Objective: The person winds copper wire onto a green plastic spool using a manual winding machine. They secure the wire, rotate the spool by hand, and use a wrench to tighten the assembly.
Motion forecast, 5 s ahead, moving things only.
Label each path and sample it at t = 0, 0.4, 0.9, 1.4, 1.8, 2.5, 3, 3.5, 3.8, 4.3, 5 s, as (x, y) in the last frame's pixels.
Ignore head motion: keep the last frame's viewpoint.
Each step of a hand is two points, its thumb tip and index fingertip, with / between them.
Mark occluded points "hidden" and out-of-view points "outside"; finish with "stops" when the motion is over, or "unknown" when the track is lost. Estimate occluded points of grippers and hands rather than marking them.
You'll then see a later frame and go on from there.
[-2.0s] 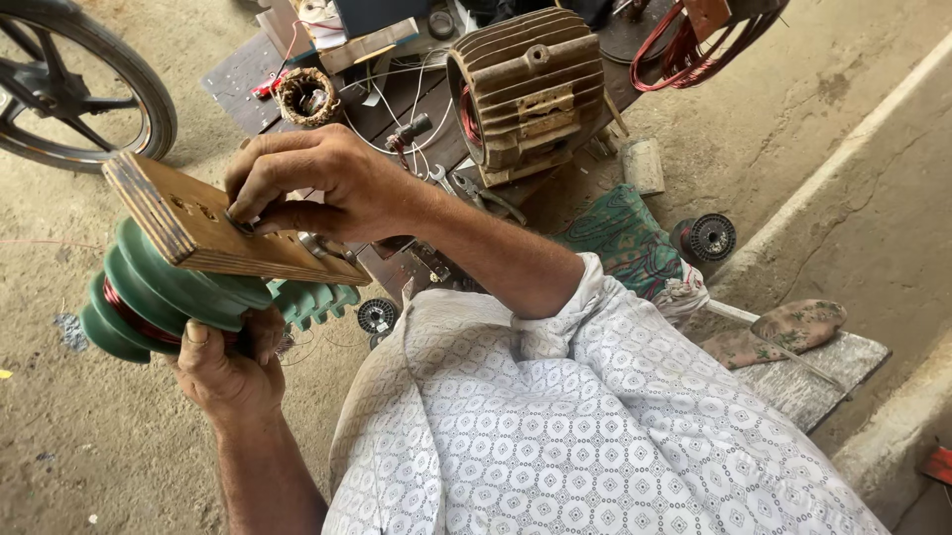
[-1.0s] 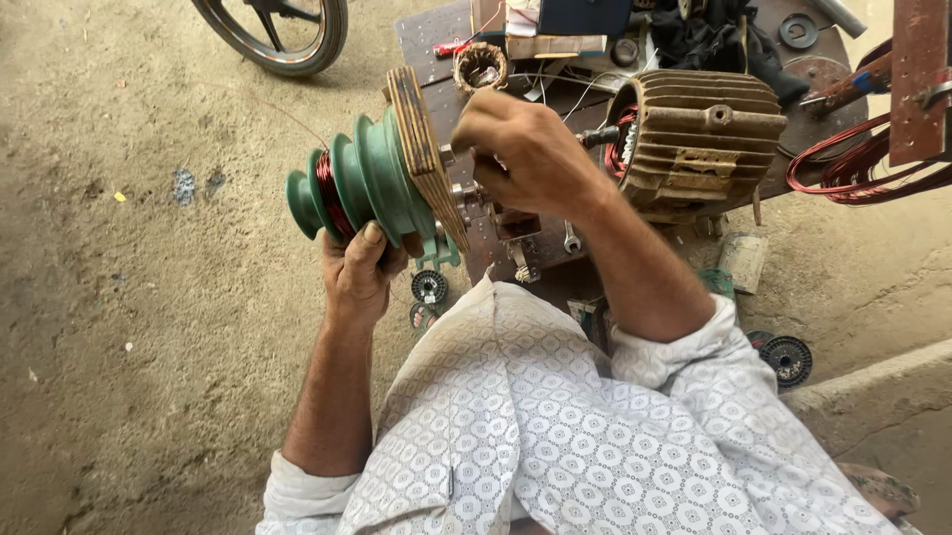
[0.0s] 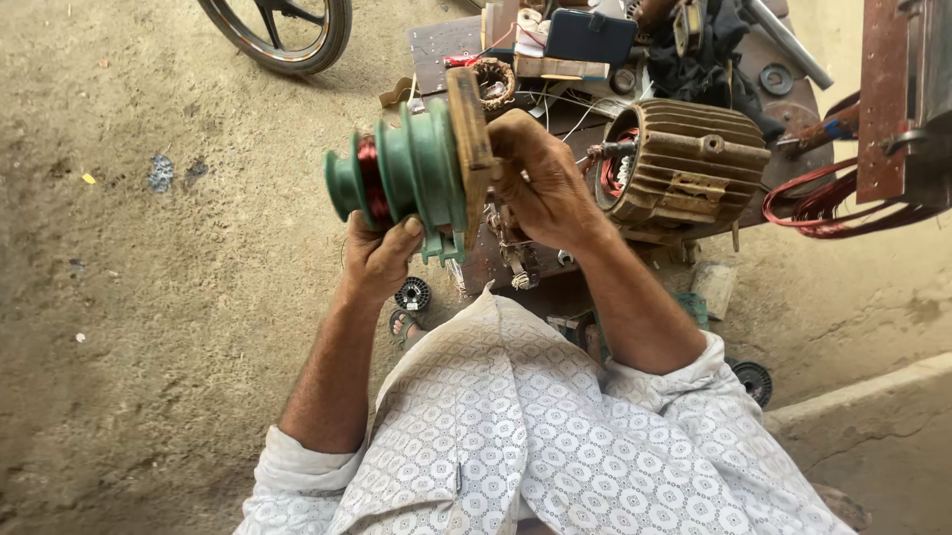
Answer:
steel wrench: (565, 256) (565, 256) (565, 256) (565, 256) (559, 230) (576, 241) (518, 223) (489, 236) (504, 226) (560, 63) (615, 238)
left hand: (416, 223)/(425, 208) (413, 229)/(422, 219) (414, 228)/(418, 213) (423, 217)/(431, 207) (423, 225)/(428, 224) (408, 224)/(411, 224) (408, 216)/(419, 221) (412, 220)/(412, 189) (408, 228)/(420, 214) (407, 236)/(420, 218) (414, 210)/(420, 204)
right hand: (501, 169)/(483, 161) (469, 160)/(455, 168) (573, 156)/(549, 169) (556, 237)/(575, 226) (552, 253)/(570, 244) (584, 258)/(585, 264) (539, 270)/(548, 262) (490, 291)/(501, 286) (547, 255)/(535, 220) outside (635, 183)/(635, 189)

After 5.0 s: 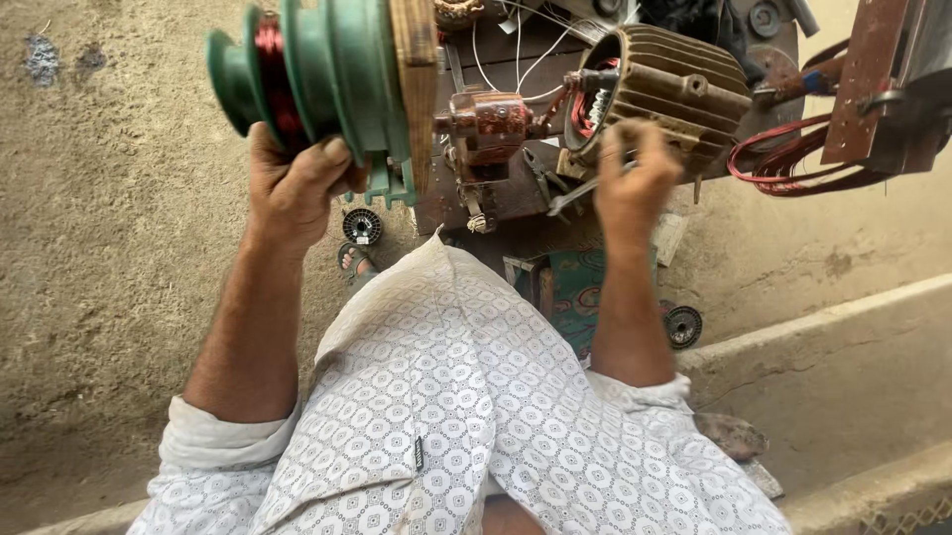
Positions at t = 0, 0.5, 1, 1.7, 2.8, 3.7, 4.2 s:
green stepped spool on wooden plate: (327, 77) (336, 62) (330, 54) (307, 53) outside stops
copper wire coil: (277, 77) (288, 68) (274, 68) (207, 93) (164, 6) outside hidden
steel wrench: (586, 187) (527, 175) (470, 182) hidden hidden hidden hidden
left hand: (344, 140)/(353, 132) (351, 132)/(360, 119) (308, 183)/(321, 150) (108, 59)/(143, 20) outside outside unknown
right hand: (615, 124)/(614, 131) (523, 198)/(529, 182) (504, 187)/(509, 194) (203, 182)/(251, 145) (127, 57)/(154, 57) outside outside

